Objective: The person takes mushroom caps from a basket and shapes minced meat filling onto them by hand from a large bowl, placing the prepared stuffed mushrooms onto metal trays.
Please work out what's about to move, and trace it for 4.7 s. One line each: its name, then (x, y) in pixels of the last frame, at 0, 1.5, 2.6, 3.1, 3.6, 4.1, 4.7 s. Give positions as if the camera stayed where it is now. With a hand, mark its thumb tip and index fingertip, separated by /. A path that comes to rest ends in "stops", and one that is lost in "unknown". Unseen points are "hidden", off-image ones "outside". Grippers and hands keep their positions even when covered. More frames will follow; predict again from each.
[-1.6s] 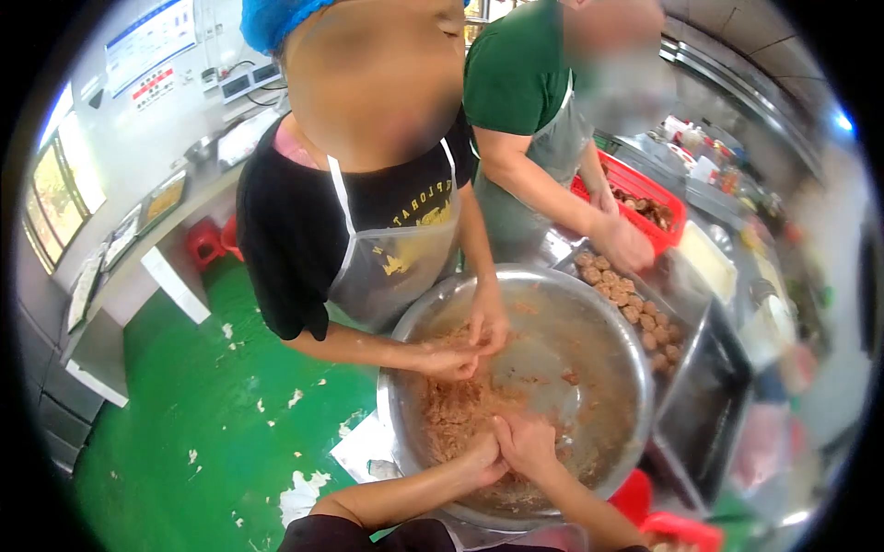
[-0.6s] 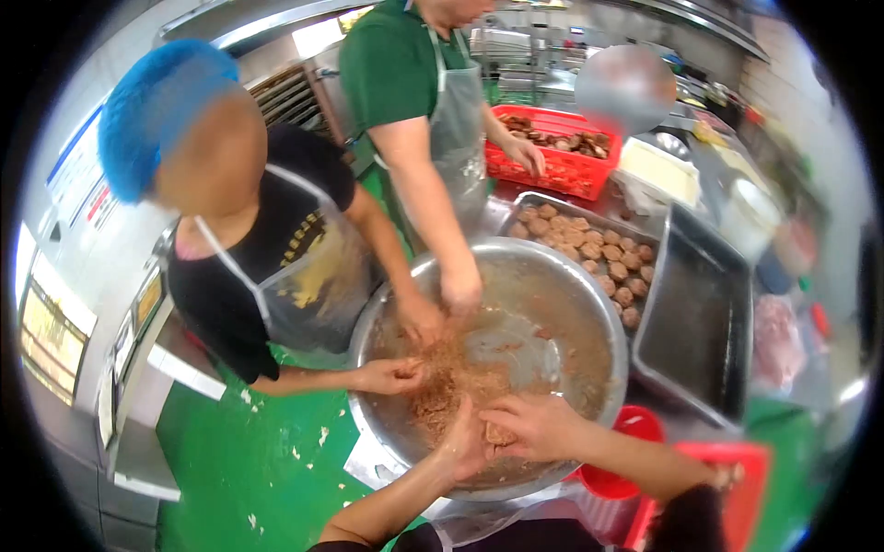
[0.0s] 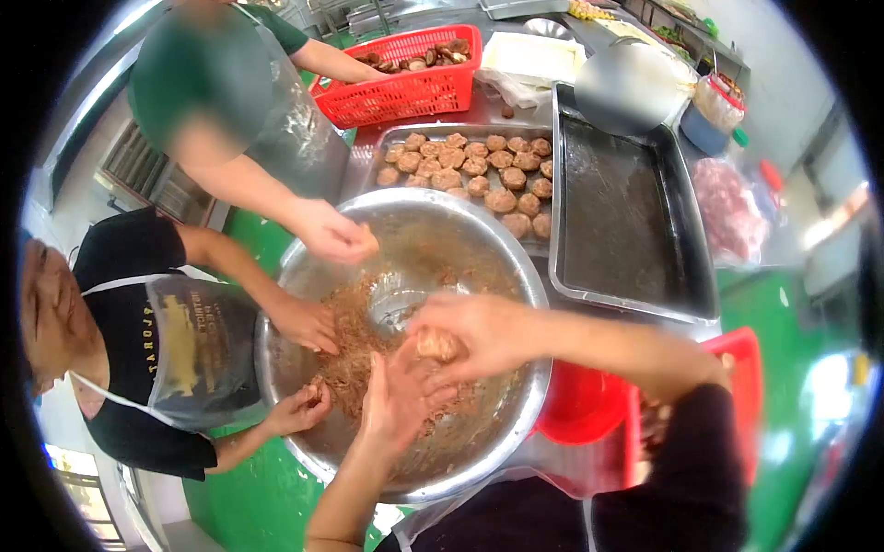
meat-stuffed mushroom cap: (438, 344) (431, 159) hidden hidden hidden hidden hidden
left hand: (379, 353)/(426, 344) (329, 461)/(316, 456) (338, 461)/(321, 458) (327, 459)/(313, 463) (322, 465)/(290, 457) (417, 451)/(410, 434) (485, 439)/(493, 423)
right hand: (450, 372)/(418, 332) (432, 172)/(432, 155) (398, 199)/(378, 191) (423, 179)/(407, 171) (673, 367)/(668, 350) (707, 415)/(707, 407) (675, 411)/(679, 403)

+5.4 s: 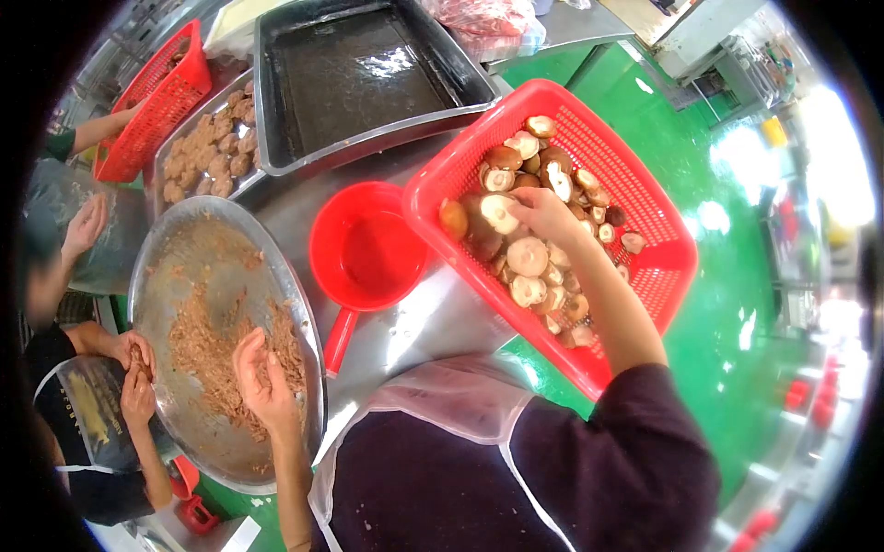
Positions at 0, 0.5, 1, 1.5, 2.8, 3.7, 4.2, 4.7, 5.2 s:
mushroom cap with meat filling: (453, 218) (455, 212) (379, 322) (431, 318) (202, 495) (203, 486) (210, 483) stops
left hand: (269, 357)/(260, 337) (267, 371)/(256, 354) (393, 290)/(389, 252) (420, 251)/(449, 228) (215, 479)/(203, 468) (210, 471)/(203, 460) (210, 441)/(216, 415) (220, 442)/(215, 419) (209, 461)/(212, 431)
right hand: (510, 211)/(506, 207) (465, 227)/(456, 204) (421, 293)/(423, 274) (460, 290)/(476, 281) (301, 387)/(301, 387) (281, 402)/(281, 398) (232, 451)/(210, 448) (217, 435)/(209, 430) (178, 429)/(180, 427)

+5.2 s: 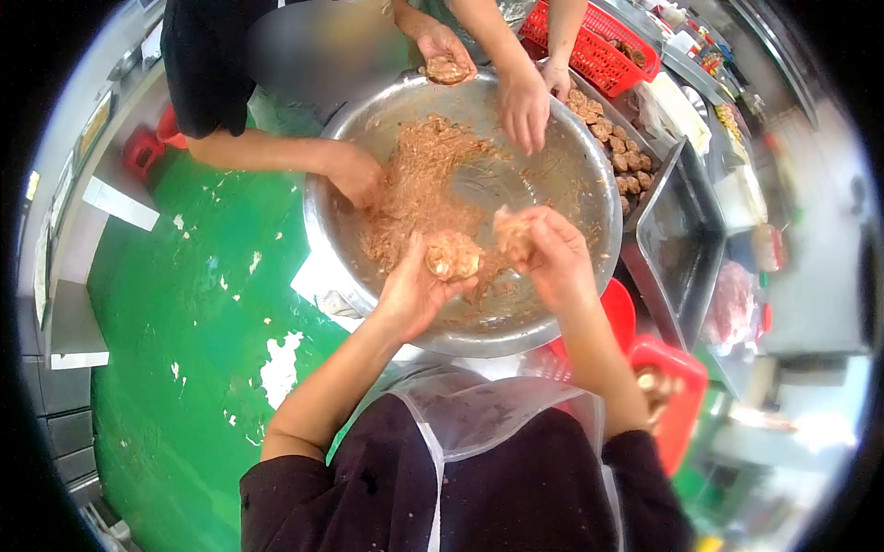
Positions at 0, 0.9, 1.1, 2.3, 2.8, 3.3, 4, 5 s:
mushroom cap with meat filling: (452, 257) (462, 272) (466, 278) hidden hidden hidden hidden (520, 286)
left hand: (413, 229)/(457, 233) (482, 272)/(479, 254) (472, 263)/(476, 260) (426, 243)/(494, 254) (435, 248)/(494, 261) (469, 264)/(497, 264) (469, 270)/(500, 278) (489, 242)/(525, 245)
right hand: (535, 223)/(519, 217) (486, 283)/(489, 264) (508, 263)/(507, 257) (471, 294)/(474, 280) (481, 292)/(479, 274) (496, 292)/(497, 264) (494, 292)/(487, 267) (561, 285)/(548, 266)

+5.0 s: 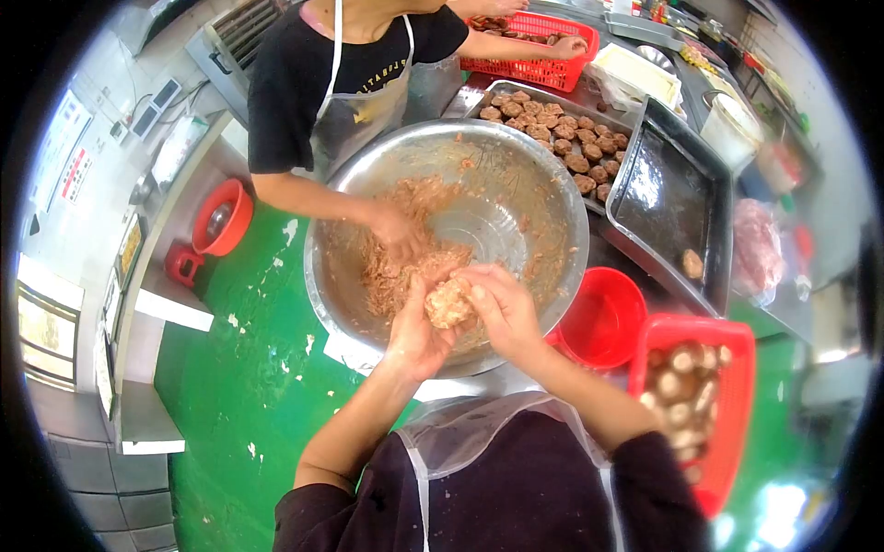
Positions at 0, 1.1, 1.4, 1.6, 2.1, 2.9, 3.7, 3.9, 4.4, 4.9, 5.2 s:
mushroom cap with meat filling: (447, 302) (443, 311) (456, 326) (458, 326) (463, 317) hidden hidden hidden hidden hidden hidden
left hand: (414, 275)/(452, 267) (404, 278)/(455, 283) (416, 287)/(460, 292) (426, 288)/(463, 290) (441, 284)/(474, 285) (431, 261)/(486, 265) (430, 248)/(480, 252) (437, 223)/(485, 227) (435, 227)/(477, 232) stops
right hand: (473, 291)/(463, 278) (500, 322)/(488, 287) (483, 303)/(456, 292) (475, 311)/(452, 299) (480, 326)/(471, 286) (466, 287)/(467, 274) (464, 275)/(463, 256) (469, 246)/(469, 232) stops

